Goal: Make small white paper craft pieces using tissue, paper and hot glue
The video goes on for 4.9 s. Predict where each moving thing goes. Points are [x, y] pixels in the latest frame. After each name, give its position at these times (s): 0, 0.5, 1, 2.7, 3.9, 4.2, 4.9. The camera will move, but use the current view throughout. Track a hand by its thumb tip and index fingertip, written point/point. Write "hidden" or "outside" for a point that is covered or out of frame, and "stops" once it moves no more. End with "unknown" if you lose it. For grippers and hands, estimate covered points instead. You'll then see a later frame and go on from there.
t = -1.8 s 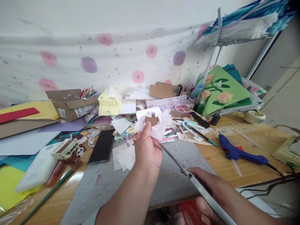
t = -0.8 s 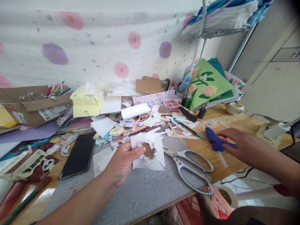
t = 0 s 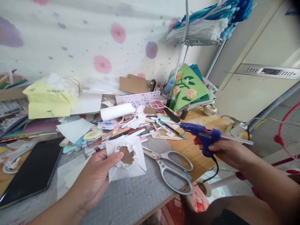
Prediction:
white tissue craft piece with cardboard disc: [126, 156] [124, 157] [125, 161] [121, 158] [126, 166] [129, 173] [130, 172]
blue hot glue gun: [204, 134] [178, 152] [175, 154] [169, 172] [199, 131] stops
left hand: [125, 151]/[128, 149] [124, 153]/[124, 152] [125, 156]/[129, 153] [122, 152]/[124, 145] [125, 160]/[126, 161] [127, 168]/[130, 164] [131, 166]/[134, 169]
right hand: [208, 145]/[192, 138] [170, 167]/[163, 157] [167, 164]/[160, 154] [169, 180]/[165, 181] [188, 157]/[179, 155] [151, 164]/[148, 168] [139, 176]/[144, 173]

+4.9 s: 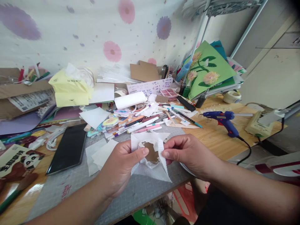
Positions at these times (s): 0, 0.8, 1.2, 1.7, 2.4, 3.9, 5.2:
white tissue craft piece with cardboard disc: [150, 154] [152, 157] [149, 154] [148, 154] [148, 153] [147, 150] [154, 165]
left hand: [151, 148]/[153, 151] [153, 152]/[156, 150] [150, 148]/[154, 142] [149, 147]/[151, 144] [148, 147]/[151, 142] [147, 144]/[150, 139] [156, 158]/[156, 162]
right hand: [160, 157]/[164, 156] [157, 148]/[164, 154] [162, 137]/[163, 151] [155, 154]/[162, 156] [153, 145]/[163, 157] [151, 155]/[159, 156] [156, 151]/[156, 156]

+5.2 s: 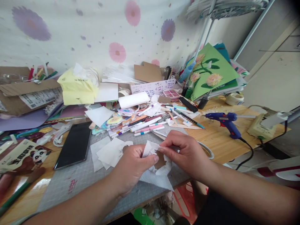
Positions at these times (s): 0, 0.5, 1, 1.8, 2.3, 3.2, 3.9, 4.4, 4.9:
white tissue craft piece with cardboard disc: [158, 162] [152, 150] [152, 149] [150, 148] [151, 150] [150, 152] [150, 150] [149, 147] [148, 145]
blue hot glue gun: [225, 119] [224, 118] [231, 112] [201, 144] [198, 149] [195, 157] [197, 148] [196, 148] [229, 115]
left hand: [160, 156]/[160, 159] [153, 144]/[155, 146] [152, 143]/[153, 147] [150, 143]/[147, 151] [150, 147]/[147, 155] [154, 149]/[150, 158] [150, 146]/[145, 153] [148, 143]/[143, 151] [148, 140]/[148, 143]
right hand: [160, 149]/[160, 154] [226, 128]/[242, 140] [221, 121]/[223, 120] [192, 149]/[195, 154] [188, 154]/[187, 152] [188, 163]/[187, 159] [190, 151]/[194, 157] [192, 156]/[196, 159] [223, 120]/[226, 121]

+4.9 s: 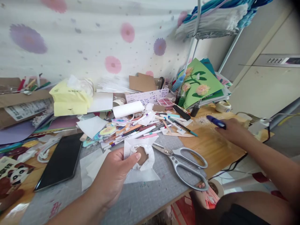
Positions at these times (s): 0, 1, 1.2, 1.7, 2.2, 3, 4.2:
white tissue craft piece with cardboard disc: [141, 157] [150, 175] [149, 174] [150, 175] [155, 186] [151, 176] [153, 187]
blue hot glue gun: [218, 123] [211, 134] stops
left hand: [141, 152]/[141, 156] [151, 171]/[150, 177] [150, 171]/[147, 179] [152, 171]/[148, 180] [155, 179]/[152, 183] [153, 170]/[154, 171] [154, 180]/[150, 187]
right hand: [214, 128]/[217, 128] [159, 162]/[159, 168] [160, 164]/[157, 172] [164, 162]/[155, 172] [161, 174]/[163, 176] [158, 172]/[162, 170] [154, 176]/[159, 174]

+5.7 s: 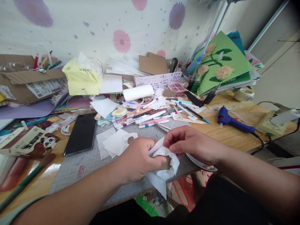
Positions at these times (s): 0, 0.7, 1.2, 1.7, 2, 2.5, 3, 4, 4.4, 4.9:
white tissue craft piece with cardboard disc: [164, 163] [164, 159] [165, 150] [163, 149] [163, 149] [161, 144] [161, 142] [162, 132] [168, 143] [167, 145]
left hand: [168, 161]/[158, 162] [166, 154]/[162, 157] [163, 139]/[163, 149] [160, 139]/[160, 148] [160, 139]/[158, 150] [158, 136]/[156, 145] [158, 133]/[159, 139] [160, 134]/[161, 134] [162, 146]/[163, 150] [162, 145]/[162, 149]
right hand: [168, 151]/[166, 150] [170, 151]/[172, 152] [172, 143]/[173, 147] [174, 139]/[173, 146] [168, 145]/[172, 147] [170, 146]/[171, 144] [180, 133]/[180, 136] [175, 140]/[174, 138] [175, 134]/[172, 134] [172, 136]/[174, 139]

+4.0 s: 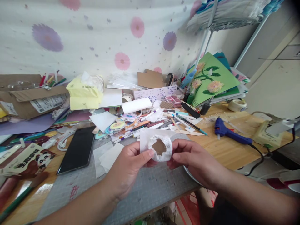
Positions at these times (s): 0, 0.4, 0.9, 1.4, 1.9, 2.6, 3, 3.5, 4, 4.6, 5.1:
white tissue craft piece with cardboard disc: [158, 147] [165, 159] [164, 161] [163, 164] [162, 163] [159, 160] [157, 158] [152, 155] [147, 148] [148, 150] [147, 152]
blue hot glue gun: [225, 131] [225, 131] [225, 131] [225, 131] [225, 131] [225, 131] [225, 131] [225, 131] [226, 131] [233, 139] [210, 162]
left hand: [156, 150]/[158, 149] [160, 162]/[160, 166] [160, 161]/[160, 165] [157, 160]/[156, 166] [157, 159]/[158, 162] [157, 153]/[158, 149] [158, 150]/[163, 152] [152, 146]/[156, 151] [149, 142]/[151, 141] [147, 142]/[154, 146] [148, 142]/[154, 140]
right hand: [171, 156]/[170, 154] [171, 149]/[169, 149] [169, 152]/[171, 155] [171, 155]/[171, 161] [174, 155]/[167, 156] [166, 157]/[168, 157] [164, 150]/[168, 153] [183, 149]/[179, 150] [238, 138]/[230, 131] [214, 151]/[206, 136] [197, 174]/[198, 172]

